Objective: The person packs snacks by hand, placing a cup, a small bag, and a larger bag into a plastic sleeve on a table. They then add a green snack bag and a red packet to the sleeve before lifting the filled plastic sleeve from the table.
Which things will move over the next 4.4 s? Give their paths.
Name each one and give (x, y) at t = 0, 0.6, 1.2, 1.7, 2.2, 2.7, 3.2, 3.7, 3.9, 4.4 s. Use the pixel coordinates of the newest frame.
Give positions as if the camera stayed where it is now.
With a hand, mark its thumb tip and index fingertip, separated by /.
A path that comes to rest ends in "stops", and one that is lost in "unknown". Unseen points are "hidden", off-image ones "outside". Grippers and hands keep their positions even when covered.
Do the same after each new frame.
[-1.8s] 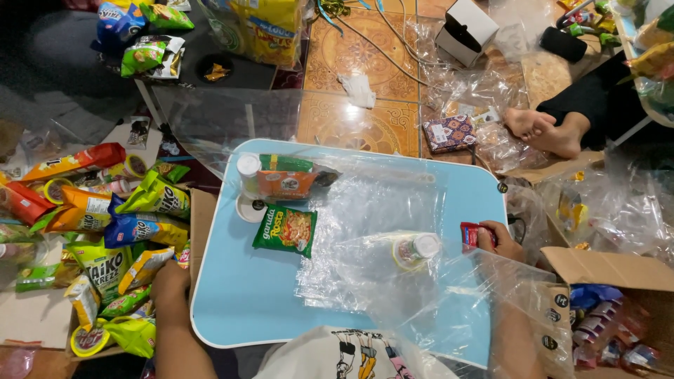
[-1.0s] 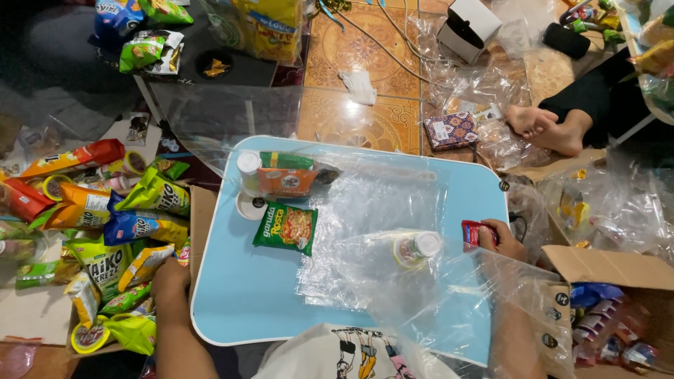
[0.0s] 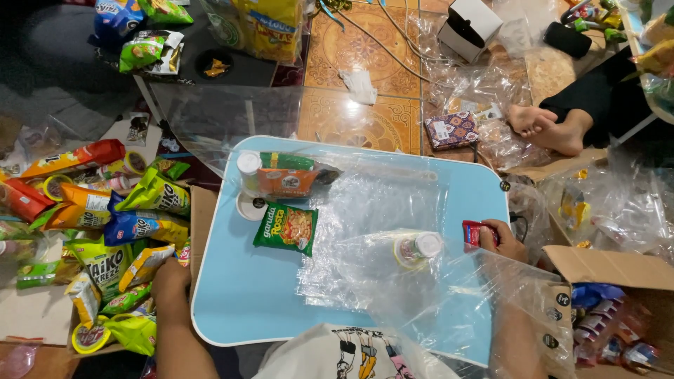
yellow and white snack packet: (146, 266) (146, 266) (146, 266) (146, 266) (146, 266) (146, 266) (146, 266) (135, 266) (143, 263) (98, 244)
left hand: (187, 266)/(175, 266) (190, 265)/(177, 265) (190, 266)/(177, 265) (188, 265)/(176, 265) (189, 266)/(177, 265) (188, 266)/(177, 266) (189, 265)/(177, 265) (186, 251)/(146, 231) (170, 253)/(168, 237) (90, 241)/(77, 251)

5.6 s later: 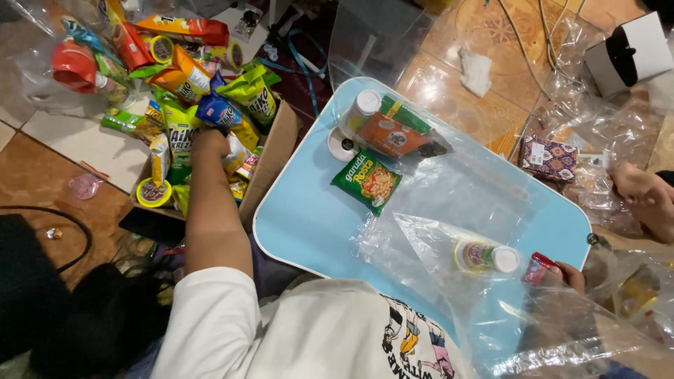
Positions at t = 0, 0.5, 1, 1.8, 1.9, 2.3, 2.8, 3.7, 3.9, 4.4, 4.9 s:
dark green Garuda Rosta snack bag: (368, 181) (368, 181) (368, 181) (357, 181) (363, 182) (637, 291) outside (482, 259) (463, 246) (447, 246) (459, 251)
small red packet: (540, 270) (570, 279) (530, 281) stops
small light green snack packet: hidden (188, 121) (335, 134) (419, 188) stops
clear plastic sleeve: (505, 305) (505, 305) (505, 305) (505, 305) (505, 305) (505, 305) (497, 295) (504, 287) (484, 283) (464, 292) (470, 306)
left hand: (228, 140)/(215, 140) (202, 124)/(178, 134) (307, 151)/(303, 148) (355, 210)/(378, 170) (354, 207)/(378, 172) (621, 357)/(654, 358) (545, 367)/(531, 365) (485, 322)/(563, 271) (428, 277)/(478, 212) (409, 240)/(448, 215) (423, 231)/(439, 216)
right hand: (555, 270)/(558, 264) (576, 278)/(591, 274) (641, 315)/(625, 303) (673, 357)/outside outside outside outside (512, 269)/(513, 260) (494, 278)/(498, 264) (473, 290)/(469, 259) outside

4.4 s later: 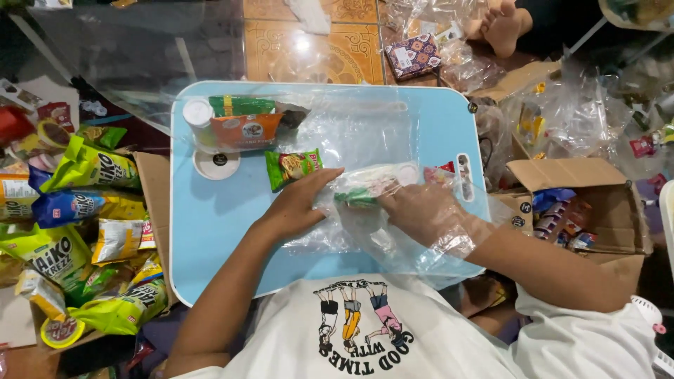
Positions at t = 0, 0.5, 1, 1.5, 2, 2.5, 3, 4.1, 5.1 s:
small red packet: (439, 174) (439, 174) (432, 190) (538, 257) (396, 193) (393, 201) (381, 210) (374, 220) (353, 216)
clear plastic sleeve: (405, 216) (416, 224) (419, 225) (418, 225) (414, 218) (416, 214) (413, 212) (400, 215) (400, 217)
left hand: (324, 211)/(342, 170) (328, 197)/(337, 175) (329, 195)/(336, 173) (332, 197)/(338, 174) (332, 198)/(339, 176) (336, 201)/(341, 184) (335, 205)/(341, 184) (336, 217)/(344, 188) (335, 219)/(347, 188)
right hand: (395, 220)/(379, 196) (565, 203)/(577, 182) (430, 192)/(438, 170) (554, 268)/(564, 260) (437, 206)/(412, 192) (425, 208)/(405, 199) (403, 215)/(392, 206) (390, 215)/(384, 211) (392, 261)/(382, 256)

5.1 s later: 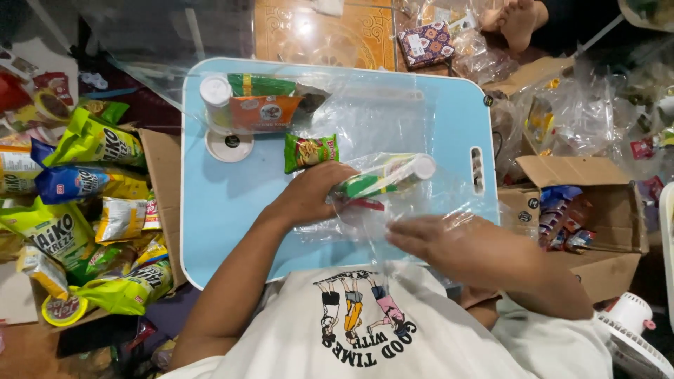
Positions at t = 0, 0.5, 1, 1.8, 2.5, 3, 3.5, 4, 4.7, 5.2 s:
dark green Garuda Rosta snack bag: (365, 185) (364, 183) (363, 185) (359, 186) (362, 198) (360, 198) (356, 198) (351, 196) (355, 183) (366, 189)
small red packet: (365, 205) (362, 202) (365, 206) (364, 207) hidden hidden hidden hidden hidden (390, 207)
small light green snack packet: (312, 151) (311, 151) (344, 128) (386, 182) (369, 182) (359, 181) (353, 182) (353, 180) (361, 168) (364, 171)
clear plastic sleeve: (405, 208) (410, 213) (407, 210) (406, 213) (394, 205) (396, 202) (397, 196) (403, 199) (405, 194) (415, 200)
left hand: (345, 207)/(359, 177) (354, 206)/(364, 176) (356, 204)/(359, 176) (349, 212)/(357, 164) (365, 222)/(360, 156) (372, 221)/(364, 160) (366, 220)/(358, 153) (367, 218)/(357, 153) (368, 216)/(357, 147) (352, 222)/(348, 145)
right hand: (404, 251)/(394, 246) (359, 143)/(339, 131) (369, 138)/(365, 137) (413, 195)/(401, 191) (378, 182)/(369, 175) (378, 182)/(379, 186) (371, 185)/(358, 164) (374, 208)/(354, 168) (377, 198)/(366, 164) (399, 198)/(383, 174)

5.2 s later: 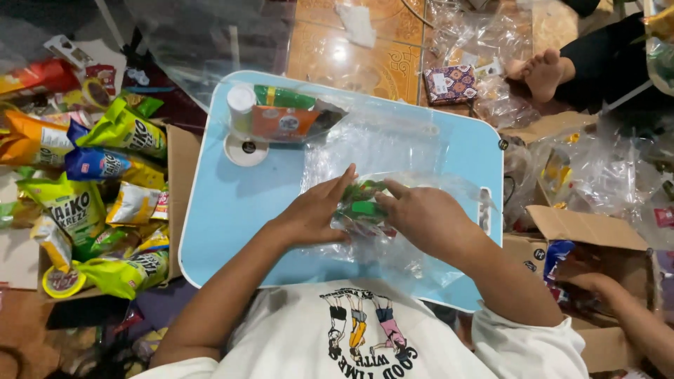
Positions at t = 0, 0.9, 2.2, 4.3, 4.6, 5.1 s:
small red packet: (385, 230) hidden hidden (366, 230) stops
small light green snack packet: (364, 191) (353, 198) (362, 193) (350, 194) stops
clear plastic sleeve: (411, 226) (400, 223) (403, 232) (396, 238) stops
left hand: (346, 239)/(354, 164) (365, 237)/(354, 166) (364, 230)/(360, 171) (184, 208)/(156, 171) (94, 219)/(84, 212) (145, 210)/(124, 199)
right hand: (396, 222)/(383, 196) (370, 219)/(366, 201) (385, 224)/(398, 237) unknown

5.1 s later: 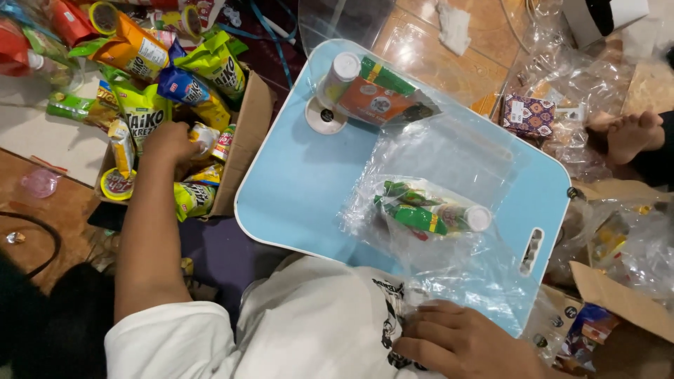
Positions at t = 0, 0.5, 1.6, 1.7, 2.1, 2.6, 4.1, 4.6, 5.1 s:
small light green snack packet: (173, 162) (173, 162) (173, 162) (173, 162) (187, 165) (191, 164) (657, 328) (614, 292) (628, 339)
yellow and white snack packet: (203, 138) (126, 107) (186, 129) stops
left hand: (202, 146)/(186, 130) (121, 130)/(109, 122) (162, 160)/(168, 152) (170, 165)/(166, 162) (163, 184)/(173, 165) (165, 185)/(172, 171) (431, 339)/(458, 321) unknown
right hand: (406, 375)/(391, 346) outside outside outside outside outside (648, 332)/(657, 319) (628, 310)/(662, 279) (617, 346)/(663, 342)

